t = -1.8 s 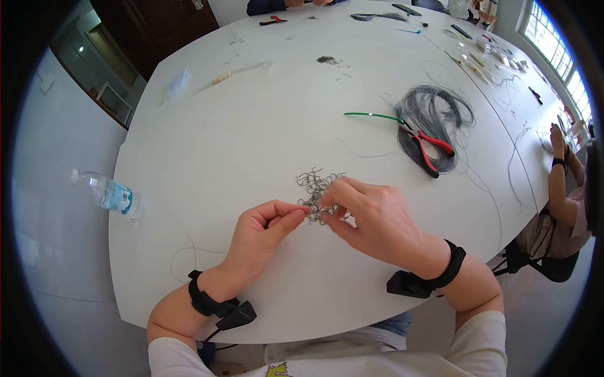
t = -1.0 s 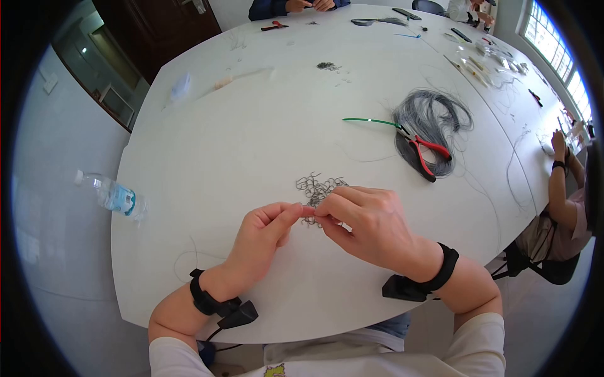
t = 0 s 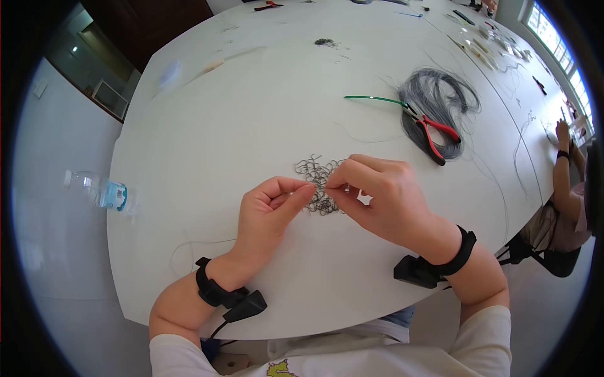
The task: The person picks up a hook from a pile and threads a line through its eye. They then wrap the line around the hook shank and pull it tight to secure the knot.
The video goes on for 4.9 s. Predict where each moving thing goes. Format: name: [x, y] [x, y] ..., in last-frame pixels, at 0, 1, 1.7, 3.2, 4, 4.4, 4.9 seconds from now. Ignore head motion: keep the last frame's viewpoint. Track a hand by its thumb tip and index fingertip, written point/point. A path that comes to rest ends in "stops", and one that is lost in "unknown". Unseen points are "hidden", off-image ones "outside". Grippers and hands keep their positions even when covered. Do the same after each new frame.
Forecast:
small metal fishing hook: [323, 188] [319, 190] [318, 191] [321, 201] [326, 213] stops
thin strand of fishing line: [201, 242] [200, 242] [200, 243] [375, 194] [330, 230] stops
left hand: [308, 191]/[310, 189] [311, 191]/[312, 191] [313, 191]/[314, 190] [318, 205]/[316, 206] [318, 221]/[319, 218] [314, 216]/[314, 214] [314, 215]/[317, 214]
right hand: [336, 191]/[343, 190] [331, 197]/[336, 192] [331, 202]/[334, 188] [498, 78]/[481, 66] [337, 203]/[340, 199] [348, 203]/[356, 204] [357, 207]/[361, 203]

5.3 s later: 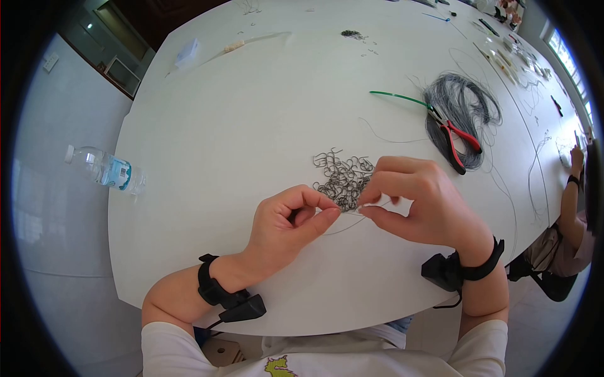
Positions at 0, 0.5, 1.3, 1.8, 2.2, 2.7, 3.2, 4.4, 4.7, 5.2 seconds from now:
small metal fishing hook: [341, 210] [334, 206] [332, 195] [338, 205] [335, 206] [333, 203] [340, 209] stops
left hand: [330, 214]/[331, 212] [330, 211]/[325, 213] [325, 197]/[332, 199] [332, 213]/[330, 205] [327, 210]/[323, 209] [326, 208]/[322, 206] [331, 214]/[327, 211] stops
right hand: [375, 210]/[376, 205] [348, 217]/[350, 203] [355, 211]/[359, 209] [352, 212]/[355, 208] [353, 210]/[355, 206] [377, 187]/[380, 182] [366, 199]/[370, 196] [350, 214]/[354, 205] [352, 213]/[358, 207] [355, 217]/[361, 211]

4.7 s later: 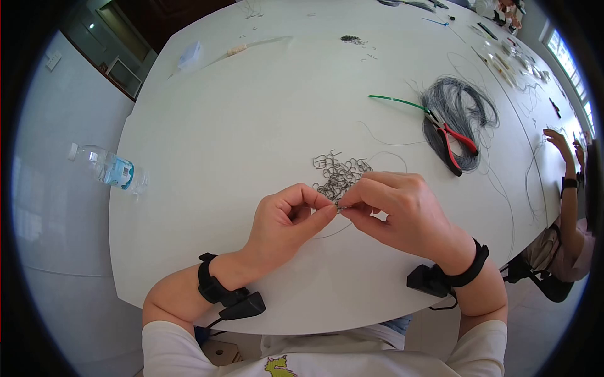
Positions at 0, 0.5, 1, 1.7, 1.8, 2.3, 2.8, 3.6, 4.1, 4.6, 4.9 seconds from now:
small metal fishing hook: [336, 207] [338, 209] [340, 209] [324, 193] [321, 190] [321, 193] [362, 206] [350, 170] [267, 111] [267, 108] [285, 131]
thin strand of fishing line: [341, 230] [340, 230] [342, 231] [344, 224] [344, 224] [342, 224] [368, 193] [344, 192] [268, 134] [266, 128] [282, 177]
left hand: [328, 211]/[325, 211] [331, 214]/[326, 212] [329, 213]/[330, 210] [319, 200]/[315, 199] [315, 198]/[311, 197] [315, 199]/[308, 198] [347, 206]/[351, 202] [333, 170]/[334, 170] [257, 120]/[243, 122] [255, 112]/[242, 114] [275, 133]/[264, 131]
right hand: [351, 211]/[357, 206] [354, 215]/[360, 209] [357, 215]/[365, 212] [362, 200]/[358, 180] [367, 195]/[366, 183] [366, 205]/[370, 202] [385, 192]/[393, 187] [358, 208]/[362, 211] [325, 180]/[326, 176] [322, 167]/[306, 155] [336, 144]/[321, 123]

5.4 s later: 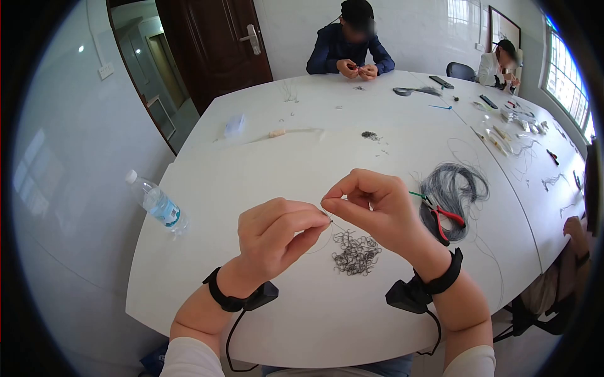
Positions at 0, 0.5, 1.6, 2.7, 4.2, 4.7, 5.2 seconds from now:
small metal fishing hook: [330, 221] [318, 207] [319, 203] [334, 225] [320, 198] [318, 200] [311, 191]
thin strand of fishing line: [340, 227] [320, 239] [317, 248] [340, 230] [321, 229] [322, 230] [311, 205]
left hand: [323, 220]/[321, 219] [309, 208]/[307, 208] [310, 207]/[310, 207] [321, 228]/[325, 225] [311, 201]/[308, 203] [308, 203]/[304, 202] [300, 194]/[295, 196]
right hand: [330, 206]/[332, 204] [324, 212]/[328, 213] [332, 215]/[334, 212] [330, 209]/[331, 212] [328, 199]/[330, 204] [327, 198]/[329, 205] [327, 219]/[331, 219]

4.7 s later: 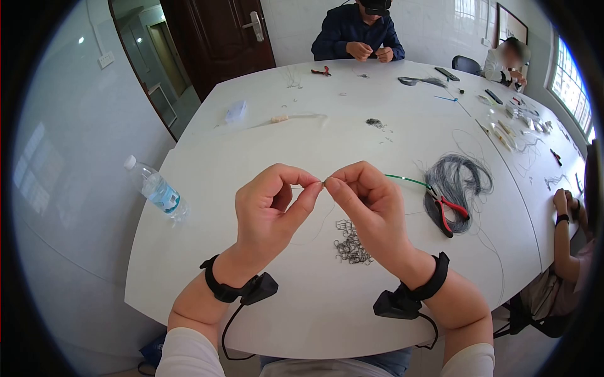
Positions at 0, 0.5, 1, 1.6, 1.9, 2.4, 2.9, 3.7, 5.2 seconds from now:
small metal fishing hook: [323, 184] [315, 174] [337, 200] [326, 185] [341, 207] [322, 180] [346, 211] [326, 184] [319, 178]
thin strand of fishing line: [326, 216] [315, 189] [337, 192] [322, 194] [338, 198] [316, 196] [339, 201] [324, 192] [324, 217]
left hand: [312, 187]/[308, 186] [303, 177]/[298, 179] [322, 201]/[317, 200] [312, 189]/[306, 187] [325, 209]/[324, 205] [311, 185]/[305, 187] [332, 213]/[329, 209] [314, 188]/[311, 185] [308, 180]/[305, 177]
right hand: [331, 182]/[334, 189] [332, 205]/[336, 204] [346, 180]/[353, 179] [333, 209]/[336, 212] [346, 187]/[352, 185] [325, 211]/[329, 212] [344, 191]/[349, 190] [328, 204]/[332, 204] [323, 194]/[325, 197]

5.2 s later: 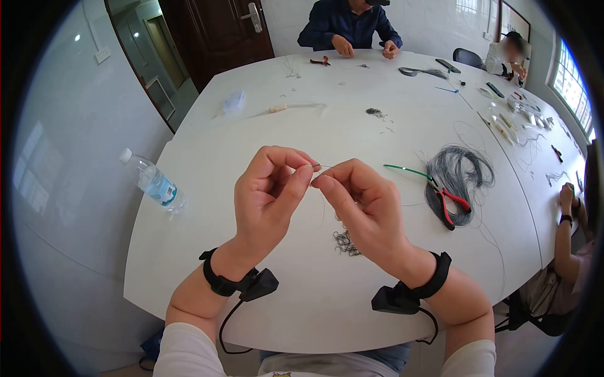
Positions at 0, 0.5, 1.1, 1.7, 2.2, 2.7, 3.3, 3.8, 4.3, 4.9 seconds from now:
small metal fishing hook: [318, 167] [322, 171] [322, 171] [328, 178] [331, 181] [327, 174] [327, 173] [327, 175] [326, 173] [322, 168]
thin strand of fishing line: [323, 207] [325, 209] [322, 209] [333, 204] [334, 203] [326, 189] [346, 174] [322, 199] [323, 206] [312, 190]
left hand: [306, 169]/[303, 166] [314, 175]/[309, 173] [314, 174]/[308, 175] [315, 180]/[312, 179] [318, 181]/[320, 181] [319, 179]/[311, 181] [314, 179]/[310, 177] [315, 181]/[310, 180] [315, 178]/[310, 178] [313, 169]/[308, 170]
right hand: [322, 184]/[324, 187] [330, 177]/[333, 176] [331, 175]/[334, 175] [345, 174]/[350, 174] [332, 176]/[333, 181] [327, 184]/[330, 188] [340, 182]/[336, 165] [336, 177]/[337, 183] [333, 177]/[337, 183] [316, 194]/[321, 199]

